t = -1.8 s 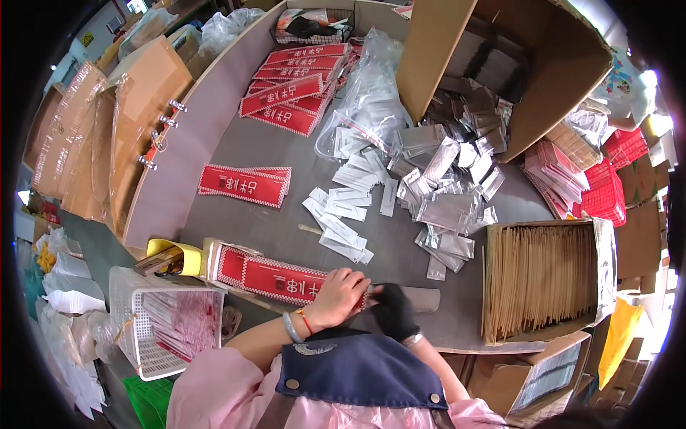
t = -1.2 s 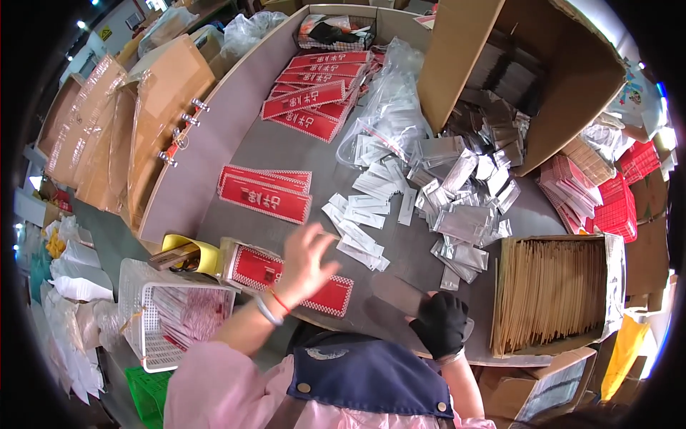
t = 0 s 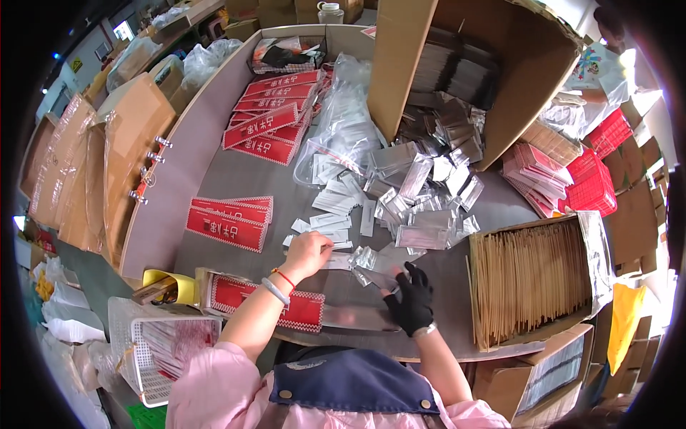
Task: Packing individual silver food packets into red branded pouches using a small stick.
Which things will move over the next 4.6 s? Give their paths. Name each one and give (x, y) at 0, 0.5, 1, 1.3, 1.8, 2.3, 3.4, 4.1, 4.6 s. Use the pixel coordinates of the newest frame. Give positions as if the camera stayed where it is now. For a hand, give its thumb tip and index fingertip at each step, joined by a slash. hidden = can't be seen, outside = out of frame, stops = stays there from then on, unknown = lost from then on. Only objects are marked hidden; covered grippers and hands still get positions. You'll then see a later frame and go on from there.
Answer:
red branded pouch: (268, 301) (268, 301) (268, 301) (268, 303) (276, 306) (268, 296) (225, 227) stops
pair of wooden chopsticks: hidden hidden (531, 288) (396, 309) (369, 314) hidden hidden hidden hidden
small white packet: (337, 257) (388, 269) (370, 296) (358, 320) (358, 320) hidden hidden hidden hidden
small white packet: hidden hidden hidden hidden hidden hidden (346, 261) (381, 277) (361, 317)
silver foil packet: hidden (395, 272) (379, 298) (366, 319) (366, 319) hidden hidden hidden hidden
silver foil packet: hidden hidden hidden (384, 278) (384, 278) (384, 278) (384, 278) (389, 278) (370, 318)
left hand: (329, 251)/(329, 247) (374, 282)/(384, 259) (361, 314)/(367, 289) (339, 328)/(344, 300) (340, 330)/(344, 302) (334, 315)/(335, 314) (329, 255)/(328, 239) (370, 286)/(373, 269) (352, 318)/(352, 308)
right hand: (389, 295)/(401, 271) (505, 307)/(512, 305) (521, 311)/(523, 309) (436, 323)/(431, 314) (401, 319)/(400, 315) (377, 333)/(384, 305) (419, 304)/(429, 287) (512, 307)/(520, 299) (514, 306)/(520, 301)

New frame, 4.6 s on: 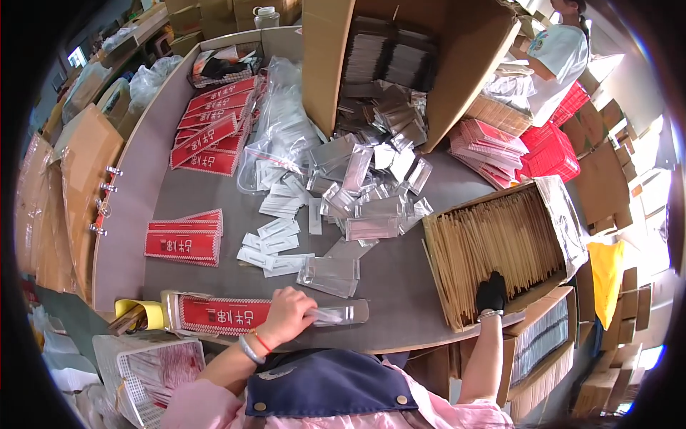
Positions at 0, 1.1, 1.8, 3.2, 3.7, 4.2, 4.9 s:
flat metal blade: (341, 313) (369, 300) (346, 309) (328, 313) (328, 313) (328, 313) (342, 301)
red branded pouch: (230, 316) (243, 317) (178, 236) stops
red branded pouch: hidden hidden (227, 317) (227, 317) (227, 317) (238, 318) (212, 302)
pair of wooden chopsticks: hidden hidden hidden hidden (491, 252) (318, 307) hidden
small white packet: hidden hidden hidden (316, 263) (318, 302) (313, 316) hidden
silver foil packet: (334, 269) (334, 269) (334, 269) (334, 269) (329, 303) (320, 312) hidden
left hand: (316, 318)/(315, 308) (303, 328)/(312, 309) (297, 316)/(268, 284) (308, 272)/(304, 267) (320, 307)/(316, 296) (306, 329)/(301, 301) (280, 303)/(286, 301)
right hand: (483, 281)/(490, 275) (321, 326)/(324, 297) (346, 326)/(351, 299) (477, 281)/(483, 276) (489, 280)/(493, 273) (351, 309)/(345, 303) (356, 318)/(362, 293)

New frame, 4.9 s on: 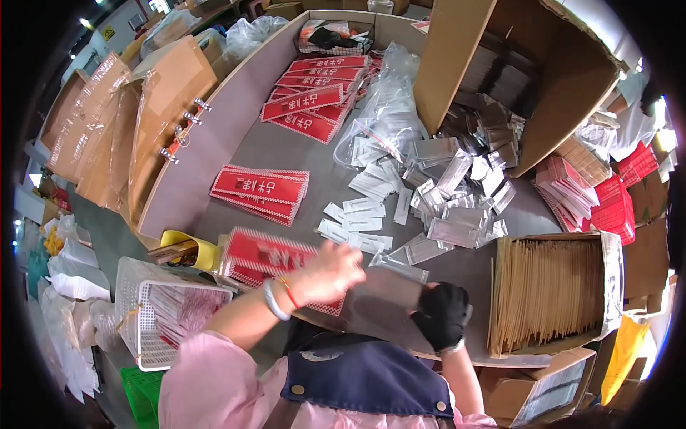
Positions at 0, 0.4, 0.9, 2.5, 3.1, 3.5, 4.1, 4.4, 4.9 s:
flat metal blade: (403, 295) (402, 302) (365, 299) (385, 307) (389, 307) (402, 303) (397, 312) (365, 302) (391, 302)
red branded pouch: (283, 260) (261, 185) stops
red branded pouch: hidden (285, 277) (285, 276) (284, 280) (302, 286) (252, 209) stops
left hand: (344, 280)/(350, 280) (348, 297)/(333, 258) (347, 291)/(335, 254) (345, 312)/(353, 283) (363, 310)/(371, 305) (346, 300)/(333, 259) (351, 303)/(334, 259) (351, 301)/(337, 257) (353, 238)/(353, 234)
right hand: (410, 316)/(425, 293) (405, 324)/(422, 300) (363, 316)/(377, 288) (421, 320)/(420, 308) (385, 321)/(398, 295) (399, 323)/(416, 299) (397, 331)/(410, 307) (358, 320)/(373, 292) (524, 314)/(535, 311)

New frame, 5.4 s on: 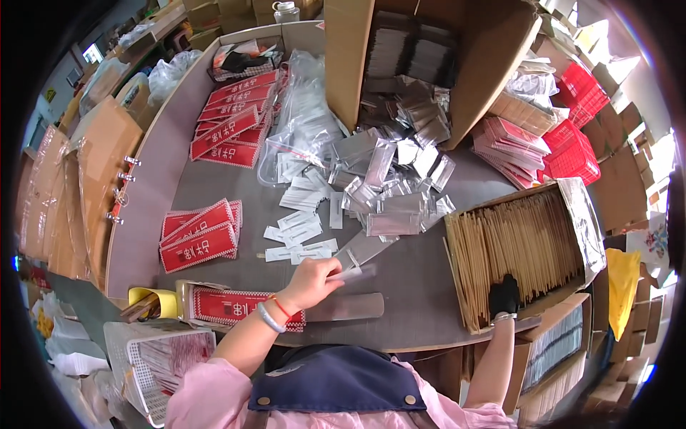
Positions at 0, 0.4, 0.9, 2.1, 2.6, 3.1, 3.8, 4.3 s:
red branded pouch: (247, 310) (244, 307) (261, 310) (196, 228) stops
red branded pouch: hidden hidden hidden (239, 308) (242, 308) (242, 308) (242, 308) (253, 309)
pair of wooden chopsticks: hidden (504, 260) (356, 301) hidden hidden hidden hidden hidden
pair of wooden chopsticks: hidden hidden hidden hidden hidden hidden (516, 259) (341, 312)
small white packet: (346, 275) (338, 308) (338, 308) hidden hidden hidden hidden hidden
small white packet: hidden hidden hidden (316, 255) (319, 252) (332, 270) (353, 297) hidden
silver foil packet: (354, 275) (346, 307) (346, 307) hidden hidden hidden hidden hidden
silver foil packet: hidden hidden hidden (394, 223) (394, 223) (394, 235) (361, 298) (338, 316)
left hand: (342, 287)/(336, 276) (315, 323)/(313, 297) (326, 325)/(326, 295) (310, 312)/(283, 279) (310, 261)/(306, 252) (371, 248)/(371, 242) (343, 304)/(344, 291) (321, 331)/(320, 301)
right hand: (495, 283)/(501, 281) (499, 286)/(503, 277) (377, 304)/(376, 301) (361, 332)/(367, 303) (431, 288)/(445, 270) (486, 285)/(492, 282) (508, 286)/(514, 277) (373, 318)/(368, 311)

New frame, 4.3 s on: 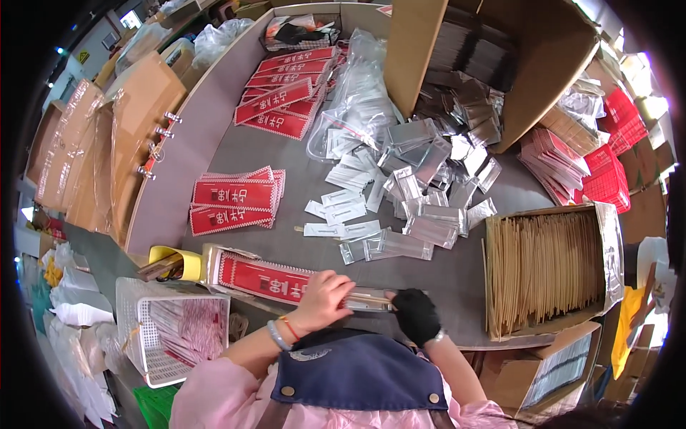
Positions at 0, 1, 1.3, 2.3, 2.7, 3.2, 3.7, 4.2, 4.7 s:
flat metal blade: (377, 301) (394, 291) (382, 299) (398, 296) (398, 296) (398, 296) (398, 296) (398, 296) (395, 282)
red branded pouch: (283, 284) (231, 209) stops
red branded pouch: hidden (273, 282) (274, 282) (270, 280) (270, 280) (270, 280) (275, 282) (294, 287) (261, 229)
pair of wooden chopsticks: hidden hidden hidden hidden hidden (543, 252) (391, 288) (376, 292) hidden
small white packet: (360, 230) (360, 230) (360, 230) (407, 206) (411, 254) (412, 265) (377, 302) hidden hidden
silver foil packet: hidden hidden hidden (430, 233) (421, 242) (419, 249) (383, 304) (376, 301) hidden
left hand: (347, 315)/(351, 284) (333, 288)/(317, 250) (341, 297)/(318, 257) (407, 239)/(408, 232) (398, 245)/(407, 234) (403, 260)/(410, 238) (358, 308)/(360, 285) (361, 310)/(370, 281) (314, 261)/(318, 256)
right hand: (400, 310)/(396, 301) (398, 314)/(413, 288) (390, 320)/(403, 293) (525, 297)/(532, 292) (524, 295)/(530, 289) (531, 294)/(530, 293) (431, 306)/(428, 295) (385, 307)/(388, 296) (399, 307)/(414, 280)

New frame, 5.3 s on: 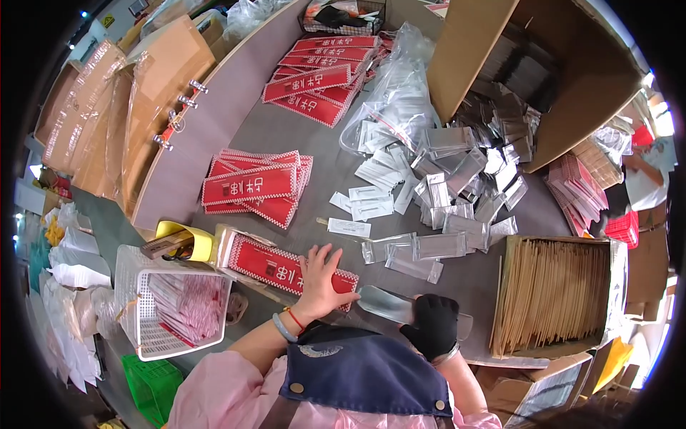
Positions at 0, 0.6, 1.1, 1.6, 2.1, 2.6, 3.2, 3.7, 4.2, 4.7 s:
flat metal blade: (401, 310) (396, 304) (396, 304) (396, 304) (396, 304) (396, 297) (408, 301) (364, 294) (409, 303) (404, 311)
red branded pouch: (287, 272) (293, 273) (293, 273) (293, 273) (305, 279) (294, 263) (252, 179) stops
pair of wooden chopsticks: hidden hidden hidden (533, 279) (398, 297) hidden hidden hidden hidden hidden
small white packet: (349, 227) (353, 226) (433, 247) (386, 304) (383, 300) hidden hidden hidden hidden hidden
silver foil packet: (439, 246) (439, 246) (444, 249) (396, 306) (392, 300) hidden hidden hidden hidden hidden
left hand: (355, 298)/(340, 252) (348, 232)/(343, 225) (424, 256)/(425, 242) (375, 311)/(379, 295) (365, 313)/(376, 282) (363, 293)/(368, 292) (348, 290)/(335, 248) (351, 287)/(340, 241) (349, 301)/(346, 263) (352, 295)/(335, 253)
right hand: (399, 328)/(414, 302) (510, 306)/(523, 301) (525, 317)/(529, 317) (532, 313)/(535, 306) (421, 307)/(421, 301) (399, 316)/(414, 288) (407, 320)/(425, 295) (357, 312)/(366, 279) (417, 330)/(429, 304) (418, 335)/(428, 307)

